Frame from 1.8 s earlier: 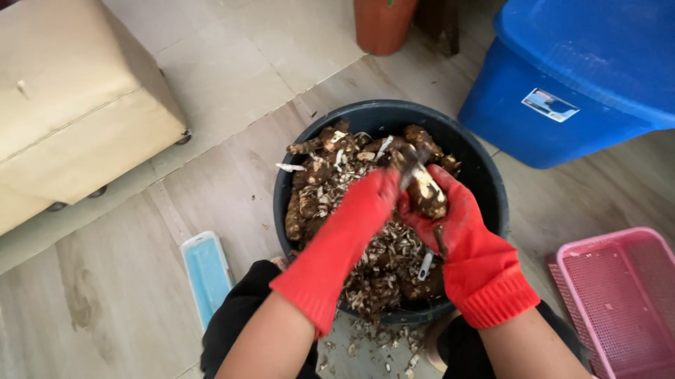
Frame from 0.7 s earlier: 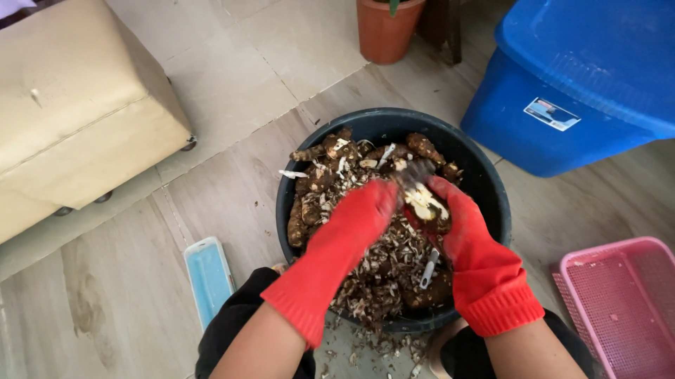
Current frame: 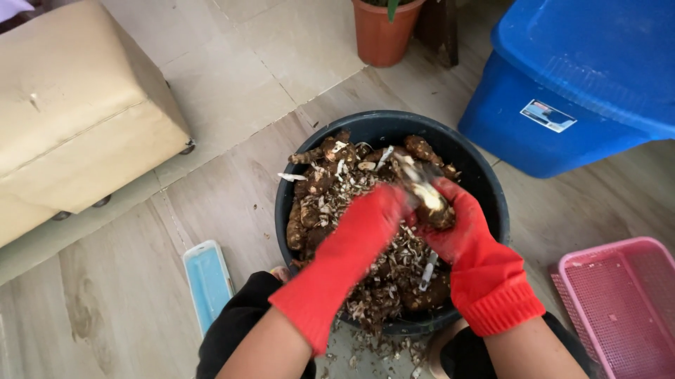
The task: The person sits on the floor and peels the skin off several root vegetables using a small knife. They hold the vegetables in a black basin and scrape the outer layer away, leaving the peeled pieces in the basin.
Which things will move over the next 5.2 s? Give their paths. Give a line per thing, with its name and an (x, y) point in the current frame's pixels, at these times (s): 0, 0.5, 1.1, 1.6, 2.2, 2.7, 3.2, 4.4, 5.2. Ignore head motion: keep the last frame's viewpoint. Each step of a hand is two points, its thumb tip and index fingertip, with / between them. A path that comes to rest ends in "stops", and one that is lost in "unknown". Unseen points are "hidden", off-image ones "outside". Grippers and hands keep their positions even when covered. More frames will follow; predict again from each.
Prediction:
small knife with yellow handle: (411, 189) (429, 217) (418, 202) (418, 207) (441, 234) (438, 234) (415, 200) (413, 196) (437, 234)
left hand: (404, 191)/(400, 205) (424, 217)/(412, 229) (413, 207)/(406, 217) (407, 206)/(397, 207) (432, 230)/(421, 242) (425, 233)/(413, 247) (415, 210)/(406, 227) (415, 204)/(408, 222) (426, 234)/(418, 252)
right hand: (431, 176)/(421, 184) (427, 181)/(415, 185) (431, 178)/(419, 186) (432, 183)/(420, 189) (445, 178)/(426, 186) (439, 179)/(423, 184) (429, 179)/(415, 187) (436, 176)/(420, 187) (428, 182)/(419, 182)

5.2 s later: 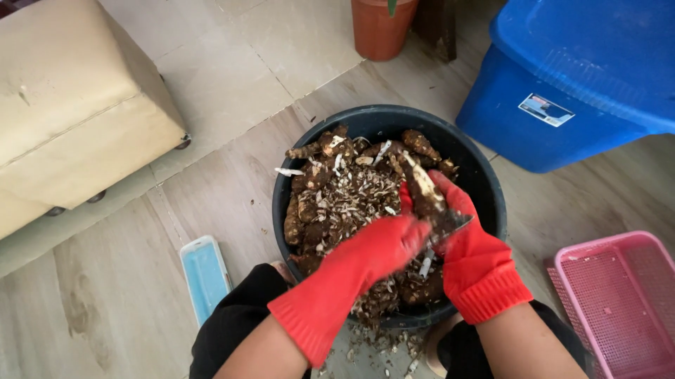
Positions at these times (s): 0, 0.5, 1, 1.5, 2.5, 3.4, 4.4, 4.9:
small knife with yellow handle: (438, 228) (415, 201) (396, 174) (388, 168) (413, 181) (437, 215) (432, 214) (422, 186)
left hand: (426, 228)/(418, 246) (412, 213)/(404, 227) (397, 183)/(385, 186) (395, 181)/(389, 190) (413, 198)/(406, 213) (433, 217)/(419, 228) (419, 214)/(407, 218) (415, 200)/(420, 211)
right hand: (428, 176)/(420, 176) (424, 176)/(414, 184) (417, 172)/(405, 183) (417, 177)/(406, 185) (432, 174)/(420, 177) (438, 173)/(424, 169) (440, 171)/(422, 176) (447, 169)/(429, 171)

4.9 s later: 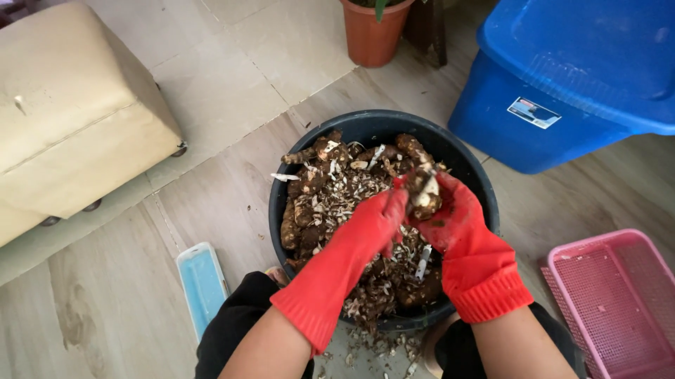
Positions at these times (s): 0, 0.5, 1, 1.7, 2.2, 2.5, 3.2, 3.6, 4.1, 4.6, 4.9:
partly peeled taro root: (424, 192) (427, 196) (425, 198) (419, 205) (423, 200) (432, 191) (425, 195) (437, 187) (432, 190) stops
small knife with yellow handle: (412, 189) (417, 188) (414, 193) (410, 186) (409, 184) (438, 226) (408, 185) (446, 222) (439, 225) (435, 226) (419, 184)
left hand: (406, 203)/(411, 214) (411, 191)/(415, 210) (412, 201)/(405, 221) (410, 195)/(405, 215) (405, 188)/(404, 207) (421, 229)/(414, 233) (403, 186)/(404, 206) (434, 233)/(429, 238) (429, 223)/(422, 246) (419, 222)/(419, 233) (419, 197)/(421, 214)
right hand: (436, 173)/(419, 175) (433, 171)/(417, 175) (431, 168)/(417, 167) (430, 180)/(422, 174) (429, 171)/(422, 180) (442, 165)/(423, 168) (443, 162)/(421, 165) (439, 161)/(423, 166) (441, 168)/(424, 162) (439, 170)/(422, 171) (449, 170)/(427, 165)

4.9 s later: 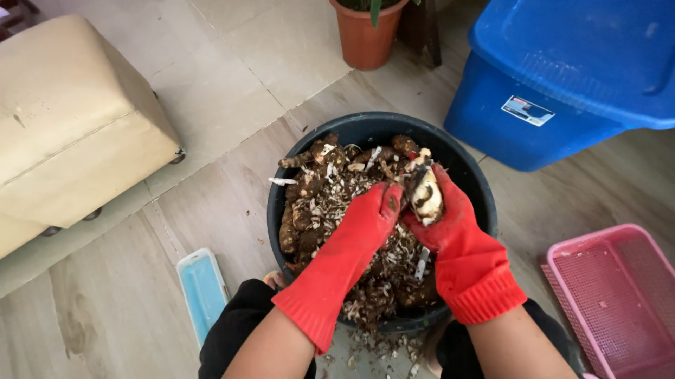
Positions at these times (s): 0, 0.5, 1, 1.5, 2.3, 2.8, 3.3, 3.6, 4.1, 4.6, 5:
small knife with yellow handle: (409, 187) (419, 191) (402, 182) (409, 191) (428, 221) (403, 188) (408, 197) stops
left hand: (409, 200)/(413, 216) (415, 211)/(410, 216) (394, 186)/(394, 202) (405, 198)/(400, 204) (419, 222)/(412, 241) (400, 204)/(403, 216) (442, 229)/(398, 206) (437, 223)/(397, 203) (432, 223)/(392, 185) (439, 224)/(404, 203) (421, 222)/(397, 198)
right hand: (441, 171)/(420, 167) (432, 168)/(416, 167) (424, 168)/(409, 174) (434, 166)/(414, 172) (438, 167)/(419, 168) (400, 211)/(431, 170) (401, 196)/(407, 176) (424, 171)/(417, 179) (421, 164)/(414, 173) (421, 167)/(416, 179) (419, 178)/(419, 187)

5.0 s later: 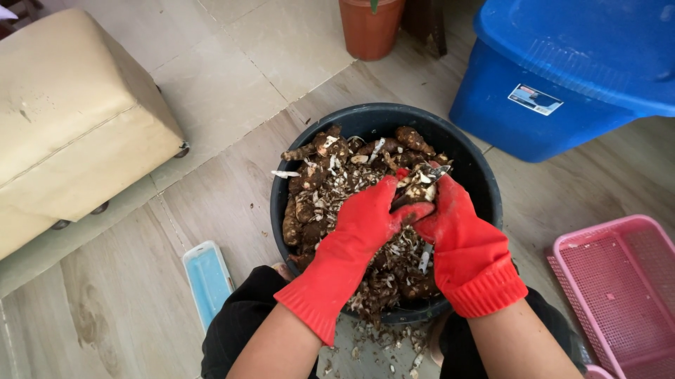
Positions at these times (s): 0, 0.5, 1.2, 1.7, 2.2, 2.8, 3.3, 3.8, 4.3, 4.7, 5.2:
partly peeled taro root: (420, 187) (410, 185) (410, 180) (424, 174) (426, 189) (426, 189) (421, 206) (441, 230) (426, 240) (417, 228) (415, 232)
small knife with yellow handle: (411, 185) (404, 181) (392, 173) (371, 173) (375, 177) (410, 224) (405, 201) (428, 272) (418, 274) (407, 259) (402, 257)
left hand: (425, 210)/(401, 186) (427, 209)/(392, 188) (404, 192)/(380, 180) (382, 167)/(388, 202) (386, 193)/(379, 179) (396, 239)/(400, 214) (406, 224)/(397, 210) (439, 296)/(422, 248) (413, 289)/(406, 255) (399, 272)/(401, 239) (398, 268)/(397, 244)
right hand: (424, 166)/(424, 176) (416, 171)/(410, 174) (420, 166)/(412, 170) (440, 162)/(438, 164) (437, 171)/(421, 171) (440, 167)/(428, 163) (412, 186)/(422, 180) (446, 202)/(436, 206) (434, 214)/(414, 223) (428, 206)/(413, 215) (420, 210)/(405, 221)

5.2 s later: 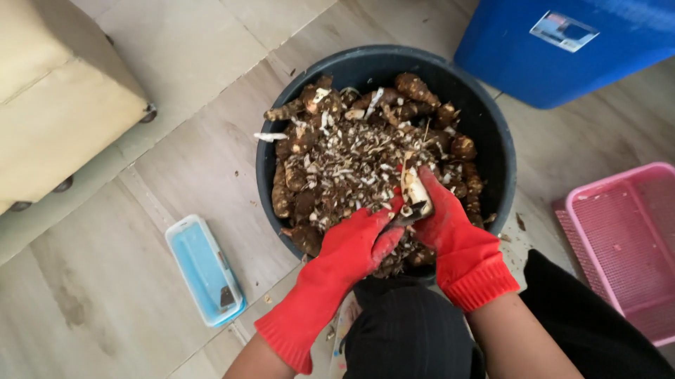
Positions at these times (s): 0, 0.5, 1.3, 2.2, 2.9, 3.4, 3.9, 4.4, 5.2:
partly peeled taro root: (417, 192) (421, 194) (423, 190) (435, 187) (428, 191) (424, 187) (429, 186) stops
left hand: (399, 232)/(396, 206) (406, 247)/(401, 220) (406, 234)/(402, 214) (406, 215)/(413, 237) (410, 216)/(418, 223) (414, 229)/(405, 215) (403, 237)/(400, 227) (410, 235)/(405, 215) (408, 232)/(404, 222)
right hand: (422, 167)/(405, 181) (430, 174)/(412, 177) (440, 172)/(414, 171) (452, 166)/(433, 159) (442, 167)/(413, 165) (440, 165)/(408, 164) (450, 159)/(415, 159) (447, 165)/(415, 163) (446, 166)/(416, 163)

